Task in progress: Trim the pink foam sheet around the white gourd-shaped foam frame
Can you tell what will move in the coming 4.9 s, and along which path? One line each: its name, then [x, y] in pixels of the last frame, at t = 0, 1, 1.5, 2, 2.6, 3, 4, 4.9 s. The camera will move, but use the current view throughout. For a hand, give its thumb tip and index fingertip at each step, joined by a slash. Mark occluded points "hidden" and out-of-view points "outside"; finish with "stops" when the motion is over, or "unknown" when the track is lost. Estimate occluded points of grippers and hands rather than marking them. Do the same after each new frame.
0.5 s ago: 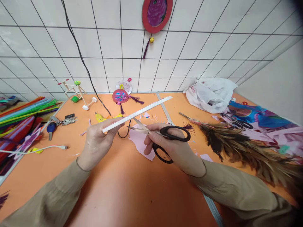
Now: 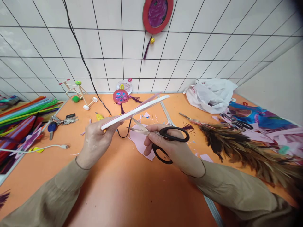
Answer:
white gourd-shaped foam frame with pink backing: [135, 112] [139, 133] [138, 138] [139, 136] [138, 114] [138, 114] [138, 119] [137, 116]
black-handled scissors: [152, 134] [159, 143] [173, 148] [164, 143] [155, 137] [155, 137] [151, 138] [150, 139]
left hand: [121, 123]/[123, 120] [119, 130]/[126, 120] [119, 134]/[127, 122] [120, 131]/[127, 123] [127, 128]/[128, 129] [129, 129]/[128, 132] stops
right hand: [146, 132]/[144, 133] [143, 134]/[149, 149] [143, 143]/[155, 150] unknown

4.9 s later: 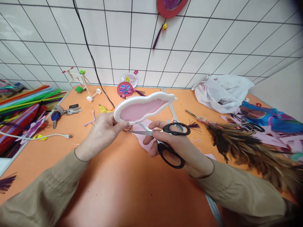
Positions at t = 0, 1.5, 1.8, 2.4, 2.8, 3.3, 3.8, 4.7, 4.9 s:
white gourd-shaped foam frame with pink backing: [143, 109] [135, 98] [138, 100] [144, 107] [144, 107] stops
black-handled scissors: [156, 134] [162, 132] [161, 131] [158, 133] [158, 132] [156, 133] [155, 134] [154, 136] [153, 136]
left hand: [132, 121]/[131, 126] [126, 116]/[126, 118] [126, 117]/[127, 119] [128, 120]/[130, 122] stops
right hand: [149, 131]/[148, 130] [157, 128]/[153, 128] [155, 127]/[151, 129] [152, 129]/[145, 127] [150, 131]/[145, 131] [150, 131]/[146, 133] [148, 132]/[145, 136] [148, 133]/[145, 129] [148, 133]/[145, 129]

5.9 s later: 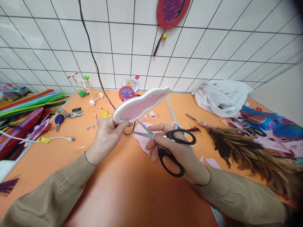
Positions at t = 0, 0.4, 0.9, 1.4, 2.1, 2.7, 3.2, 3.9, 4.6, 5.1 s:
white gourd-shaped foam frame with pink backing: [140, 106] [143, 108] [144, 108] [152, 115] [150, 115] [148, 112] [149, 112] [148, 113] [146, 111] [145, 109]
black-handled scissors: [158, 138] [157, 138] [156, 138] [157, 137] [155, 140] [154, 141] [152, 143] [149, 147] [149, 148] [156, 140]
left hand: [130, 121]/[131, 122] [129, 122]/[131, 125] [131, 122]/[132, 127] [132, 124]/[137, 126] [132, 124]/[137, 126] [133, 124]/[136, 127] [133, 124]/[135, 128] [133, 125]/[135, 128] [134, 124]/[135, 128] [133, 122]/[135, 123]
right hand: [152, 134]/[148, 131] [151, 135]/[147, 130] [151, 135]/[147, 131] [151, 133]/[148, 129] [150, 136]/[148, 133] [150, 138]/[147, 133] [148, 139]/[146, 135] [146, 144]/[142, 134] [146, 143]/[141, 135] [151, 136]/[146, 132]

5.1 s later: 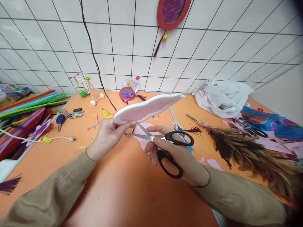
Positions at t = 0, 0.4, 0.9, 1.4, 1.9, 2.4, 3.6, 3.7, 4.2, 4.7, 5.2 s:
white gourd-shaped foam frame with pink backing: [146, 110] [146, 111] [149, 112] [147, 110] [149, 112] [148, 111] [113, 84] [115, 86] [147, 119] [152, 127] [151, 128]
black-handled scissors: [157, 140] [157, 139] [152, 146] [152, 143] [151, 147] [149, 149] [137, 161] [137, 161] [140, 165] stops
left hand: [134, 123]/[136, 123] [134, 123]/[136, 125] [134, 124]/[136, 129] [134, 124]/[136, 128] [134, 125]/[136, 129] [134, 125]/[136, 129] [123, 112]/[125, 110] [125, 114]/[127, 112] [155, 143]/[152, 136] [159, 150]/[157, 146] [159, 151]/[156, 145]
right hand: [152, 136]/[147, 132] [152, 135]/[147, 132] [148, 142]/[147, 138] [149, 141]/[146, 137] [149, 143]/[146, 139] [147, 145]/[142, 139] [145, 160]/[133, 159] [145, 162]/[130, 160] [174, 120]/[165, 129] [173, 117]/[174, 129] [171, 117]/[167, 125]

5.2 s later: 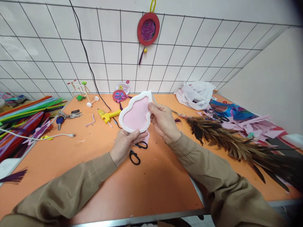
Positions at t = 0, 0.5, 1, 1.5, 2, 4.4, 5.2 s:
white gourd-shaped foam frame with pink backing: [137, 113] [142, 113] [141, 119] [142, 118] [140, 117] stops
left hand: [144, 129]/[143, 128] [126, 112]/[135, 117] [134, 116]/[135, 122] [138, 134]/[143, 130] [144, 137]/[146, 132] [139, 124]/[140, 128] [139, 127]/[143, 128]
right hand: [147, 102]/[148, 111] [149, 101]/[154, 110] [144, 103]/[148, 113] [146, 105]/[147, 112] unknown

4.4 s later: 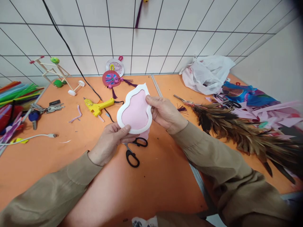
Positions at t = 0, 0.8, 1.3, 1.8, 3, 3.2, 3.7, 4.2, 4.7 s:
white gourd-shaped foam frame with pink backing: [135, 111] [135, 110] [135, 112] [134, 112] [110, 105] [113, 106] [120, 108] [117, 107] [116, 107]
black-handled scissors: [128, 144] [128, 144] [128, 144] [128, 144] [132, 155] [135, 156] [151, 126] [147, 126] [151, 131]
left hand: [135, 123]/[137, 126] [136, 125]/[141, 126] [135, 125]/[141, 126] [141, 132]/[142, 129] [120, 122]/[120, 118] [120, 122]/[121, 120] [123, 124]/[123, 123] stops

